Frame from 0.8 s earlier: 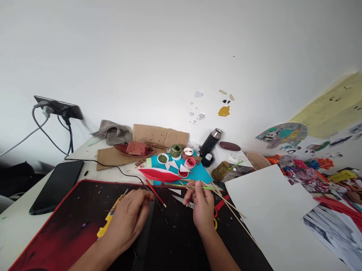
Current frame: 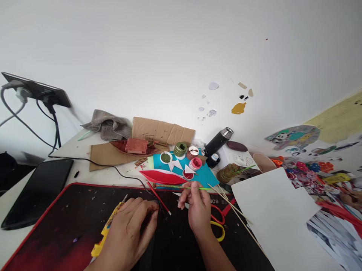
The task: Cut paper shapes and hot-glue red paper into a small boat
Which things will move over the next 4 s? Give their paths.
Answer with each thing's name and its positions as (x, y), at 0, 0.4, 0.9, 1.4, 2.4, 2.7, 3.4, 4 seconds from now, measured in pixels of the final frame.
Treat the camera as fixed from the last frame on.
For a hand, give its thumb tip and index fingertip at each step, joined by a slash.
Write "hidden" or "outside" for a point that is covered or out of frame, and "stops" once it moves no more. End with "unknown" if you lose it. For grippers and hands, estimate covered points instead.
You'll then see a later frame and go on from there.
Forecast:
green paintbrush: (187, 187) (187, 189) (191, 192) (228, 197) (260, 188) (267, 187) (260, 177) (260, 183)
left hand: (154, 208)/(157, 212) (154, 208)/(155, 216) (152, 207)/(153, 211) (153, 208)/(152, 206) (147, 206)/(148, 206) (144, 206)/(145, 205) (149, 206)/(149, 207) (144, 201)/(143, 202)
right hand: (196, 180)/(182, 188) (193, 182)/(180, 190) (197, 185)/(183, 192) (229, 189)/(213, 192) (260, 182)/(246, 177) (271, 181)/(254, 180) (257, 168)/(247, 171) (259, 174)/(253, 175)

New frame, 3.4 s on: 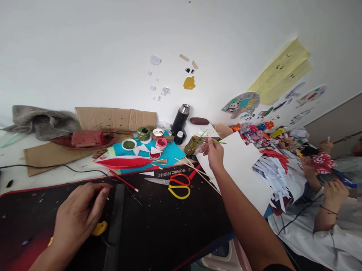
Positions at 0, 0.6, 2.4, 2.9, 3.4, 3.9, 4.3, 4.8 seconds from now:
yellow hot glue gun: (93, 230) (93, 230) (19, 196) (19, 209) stops
red pencil: (124, 181) (124, 181) (124, 181) (124, 181) (124, 181) (139, 179) (145, 192) (149, 185)
left hand: (105, 189)/(107, 191) (97, 186)/(100, 188) (37, 205)/(62, 193) (84, 194)/(83, 190) (126, 193)/(130, 188) (133, 178)/(136, 181) (152, 199)/(153, 201) (131, 207)/(128, 216)
right hand: (208, 134)/(204, 140) (209, 138)/(209, 141) (172, 173)/(170, 176) (164, 180)/(161, 186) (165, 185)/(161, 189) (162, 189)/(158, 191) (162, 189)/(158, 192) (158, 193)/(156, 192)

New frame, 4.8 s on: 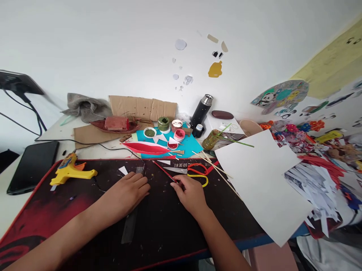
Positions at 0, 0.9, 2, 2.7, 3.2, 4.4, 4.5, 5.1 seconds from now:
red paper boat: (147, 148) (147, 148) (150, 149) (157, 151) (157, 149) (158, 151) stops
left hand: (148, 189)/(145, 196) (131, 167)/(127, 170) (141, 152)/(142, 154) (146, 158)/(152, 157) (146, 155)/(150, 156) (148, 158)/(150, 157) (148, 157)/(150, 156) (150, 160)/(155, 157)
right hand: (173, 181)/(171, 180) (174, 181)/(171, 183) (175, 181)/(171, 184) (187, 152)/(180, 155) (183, 146)/(178, 151) (184, 149)/(182, 152) (186, 148)/(182, 153) (183, 150)/(176, 152)

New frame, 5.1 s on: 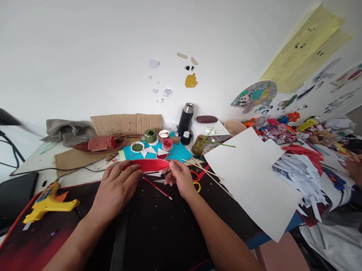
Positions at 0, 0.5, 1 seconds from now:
red paper boat: (147, 165) (145, 145) (147, 149)
left hand: (138, 176)/(143, 172) (135, 171)/(141, 156) (131, 156)/(136, 146)

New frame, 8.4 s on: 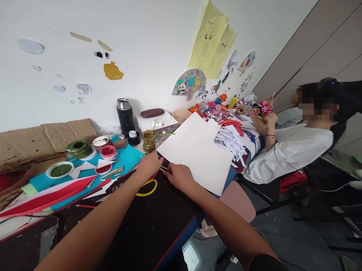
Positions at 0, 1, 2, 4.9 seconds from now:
large white paper sheet: (199, 151) (207, 150) (208, 117) (54, 223)
left hand: (161, 158)/(159, 156) (181, 142)/(181, 147) (158, 151)/(165, 158) unknown
right hand: (165, 172)/(168, 172) (171, 172)/(170, 173) (192, 159)/(175, 166) (135, 173)/(138, 175)

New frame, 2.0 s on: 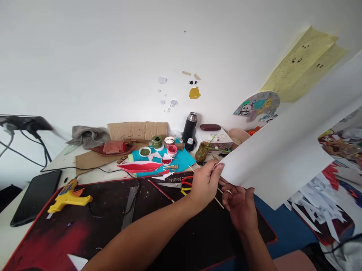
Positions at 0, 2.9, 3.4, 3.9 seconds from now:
large white paper sheet: (286, 147) (138, 184) (119, 208) (106, 195)
right hand: (253, 185)/(227, 184) (196, 174)/(192, 177) (195, 183)/(193, 191) (194, 182)/(189, 186)

